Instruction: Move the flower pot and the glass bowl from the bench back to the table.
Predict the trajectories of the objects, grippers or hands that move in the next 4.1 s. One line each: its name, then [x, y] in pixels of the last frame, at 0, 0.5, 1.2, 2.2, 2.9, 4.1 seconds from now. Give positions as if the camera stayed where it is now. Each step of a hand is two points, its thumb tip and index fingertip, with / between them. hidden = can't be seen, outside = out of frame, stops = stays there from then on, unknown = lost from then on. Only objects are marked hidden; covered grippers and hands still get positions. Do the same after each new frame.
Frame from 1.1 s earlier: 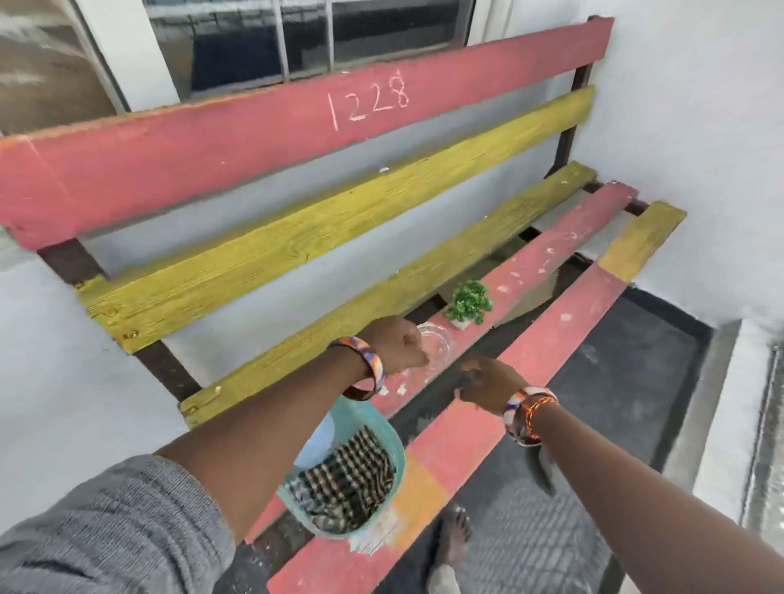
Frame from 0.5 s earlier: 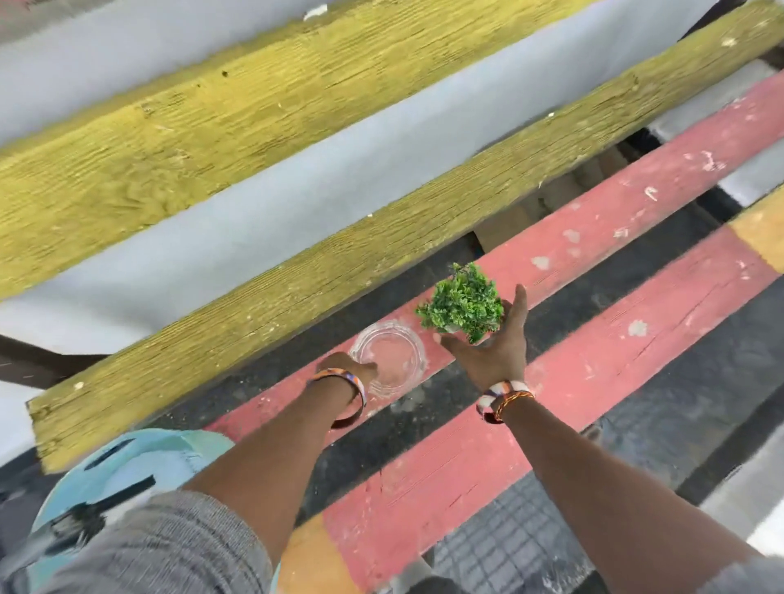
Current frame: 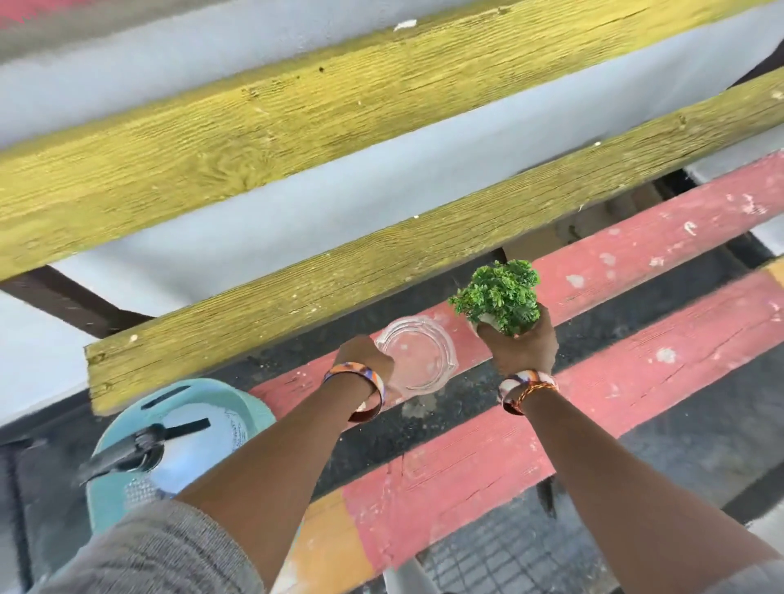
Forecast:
small green plant in white pot: [499, 298] [296, 348] hidden hidden outside outside
clear glass bowl: [415, 355] [73, 505] hidden hidden outside outside
left hand: [378, 363]/[372, 367] [30, 534]/[12, 574] unknown
right hand: [481, 321]/[514, 304] [208, 410]/[368, 349] unknown

